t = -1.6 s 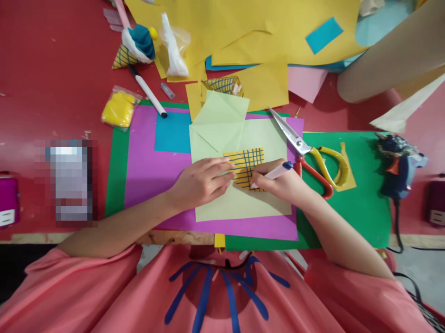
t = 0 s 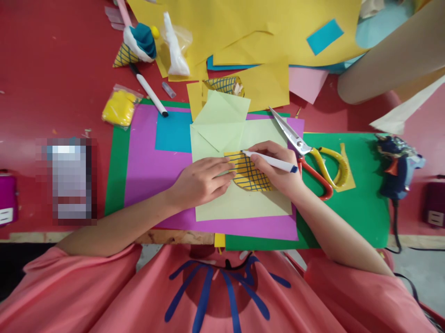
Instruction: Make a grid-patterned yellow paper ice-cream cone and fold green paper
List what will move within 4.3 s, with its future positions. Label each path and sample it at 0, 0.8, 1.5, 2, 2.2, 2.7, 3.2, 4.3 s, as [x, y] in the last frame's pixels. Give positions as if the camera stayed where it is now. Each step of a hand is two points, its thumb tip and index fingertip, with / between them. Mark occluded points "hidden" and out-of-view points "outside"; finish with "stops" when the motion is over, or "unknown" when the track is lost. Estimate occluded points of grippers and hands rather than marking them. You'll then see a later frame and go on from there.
white marker with blue end: [271, 161] [271, 162] [274, 166] [275, 169] [275, 171] [273, 176] [272, 176] [281, 149]
grid-patterned yellow paper piece: [248, 170] [248, 170] [248, 170] [247, 170] [247, 169] [246, 168] [246, 168] [259, 172]
right hand: [250, 155]/[249, 155] [250, 157]/[248, 157] [252, 161]/[251, 167] [251, 167]/[254, 175] [252, 170]/[257, 179] [252, 179]/[259, 189] [252, 178]/[259, 190] [269, 153]/[265, 139]

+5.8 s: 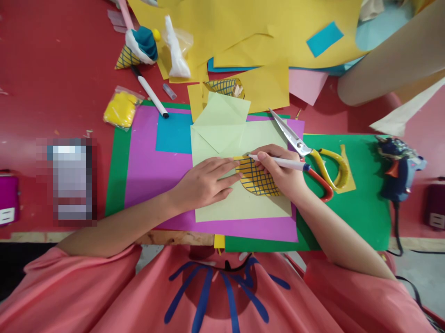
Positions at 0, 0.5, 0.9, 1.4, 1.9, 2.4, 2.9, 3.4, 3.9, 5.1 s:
white marker with blue end: [280, 162] [278, 162] [277, 162] [277, 165] [278, 167] [278, 169] [276, 174] [273, 178] [281, 170] [272, 166]
right hand: [258, 153]/[252, 158] [256, 154]/[250, 158] [255, 154]/[250, 158] [254, 157]/[250, 163] [255, 163]/[255, 173] [255, 167]/[258, 179] [253, 176]/[264, 187] [253, 182]/[267, 190] [255, 167]/[252, 173] [249, 160]/[247, 163]

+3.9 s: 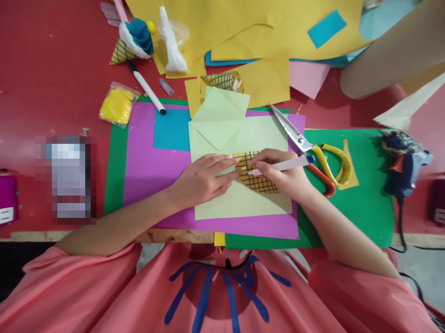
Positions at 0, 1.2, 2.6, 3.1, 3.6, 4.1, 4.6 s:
white marker with blue end: [282, 166] [272, 161] [274, 170] [272, 172] [276, 160] [267, 159] [267, 160]
right hand: [255, 163]/[252, 170] [249, 156]/[247, 159] [249, 171]/[257, 182] [248, 174]/[259, 186] [253, 152]/[249, 156] [246, 156]/[241, 155] [246, 156]/[241, 156]

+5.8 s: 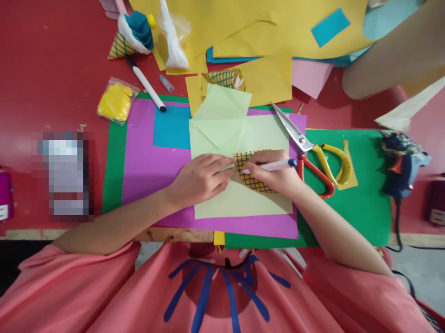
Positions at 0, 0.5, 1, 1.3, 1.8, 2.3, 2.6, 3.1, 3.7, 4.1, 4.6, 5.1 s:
white marker with blue end: [270, 166] [277, 164] [290, 154] [298, 152] [294, 156] [272, 147] [269, 139] stops
grid-patterned yellow paper piece: [254, 172] [257, 173] [259, 171] [258, 172] [232, 146] [227, 132] [228, 134] [243, 170] [239, 161] [232, 150] [231, 149] [226, 156]
left hand: [227, 177]/[236, 171] [226, 177]/[235, 172] [226, 178]/[235, 172] [225, 177]/[238, 163] [216, 153]/[221, 144] [213, 145]/[214, 132] [213, 148]/[216, 133] [215, 176]/[220, 179] [221, 184]/[223, 182] [218, 173]/[220, 171] [217, 177]/[218, 177] [208, 167]/[201, 118]
right hand: [245, 165]/[252, 175] [250, 160]/[250, 171] [271, 148]/[264, 136] [272, 151]/[267, 133] [266, 153]/[272, 129] [284, 143]/[262, 132] [277, 148]/[269, 146] [270, 152]/[243, 172] [249, 165]/[244, 162] [260, 166]/[256, 150] [248, 174]/[249, 165] [249, 175]/[247, 175]

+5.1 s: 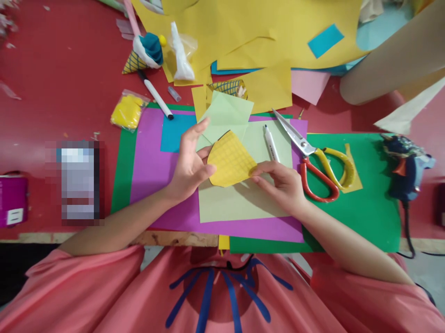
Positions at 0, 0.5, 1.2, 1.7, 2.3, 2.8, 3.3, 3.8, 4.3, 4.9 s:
grid-patterned yellow paper piece: [231, 160] [227, 164] [232, 169] [232, 175] [232, 177] [232, 177] [235, 168] [230, 165] [231, 166] [232, 161]
left hand: [215, 170]/[207, 124] [224, 164]/[228, 161] [225, 170]/[238, 161] [230, 192]/[234, 167] [231, 182]/[235, 167] [231, 179]/[233, 167] [232, 183]/[228, 174] [223, 169]/[213, 171] [222, 171]/[210, 172] [224, 170]/[218, 167]
right hand: [254, 178]/[251, 178] [251, 179]/[250, 179] [252, 173]/[255, 175] [252, 173]/[256, 175] [248, 178]/[252, 175] [251, 174]/[257, 172] [250, 173]/[260, 174] [252, 172]/[256, 173] [249, 175]/[257, 164] [255, 170]/[259, 172]

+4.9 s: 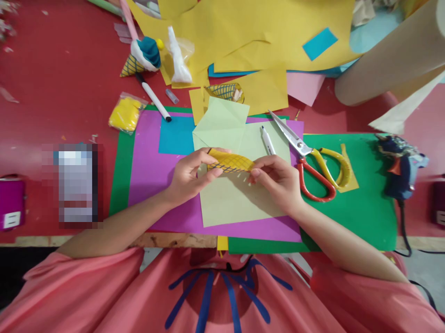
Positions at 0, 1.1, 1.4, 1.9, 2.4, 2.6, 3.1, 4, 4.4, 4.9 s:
grid-patterned yellow paper piece: [229, 162] [226, 149] [225, 150] [224, 150] [225, 154] [224, 154] [226, 156] [228, 178] [228, 174] [225, 175]
left hand: [221, 171]/[216, 169] [222, 167]/[214, 167] [221, 166]/[211, 170] [221, 163]/[208, 168] [220, 165]/[206, 171] [221, 163]/[206, 168] [226, 167]/[210, 167] [228, 175]/[231, 165] [224, 172]/[232, 162] [224, 177]/[235, 169]
right hand: [251, 171]/[256, 172] [251, 175]/[251, 175] [251, 175]/[252, 176] [247, 174]/[249, 171] [246, 176]/[252, 179] [245, 173]/[254, 175] [242, 171]/[238, 158] [245, 168]/[242, 164] [243, 157]/[236, 162] [246, 153]/[237, 156]

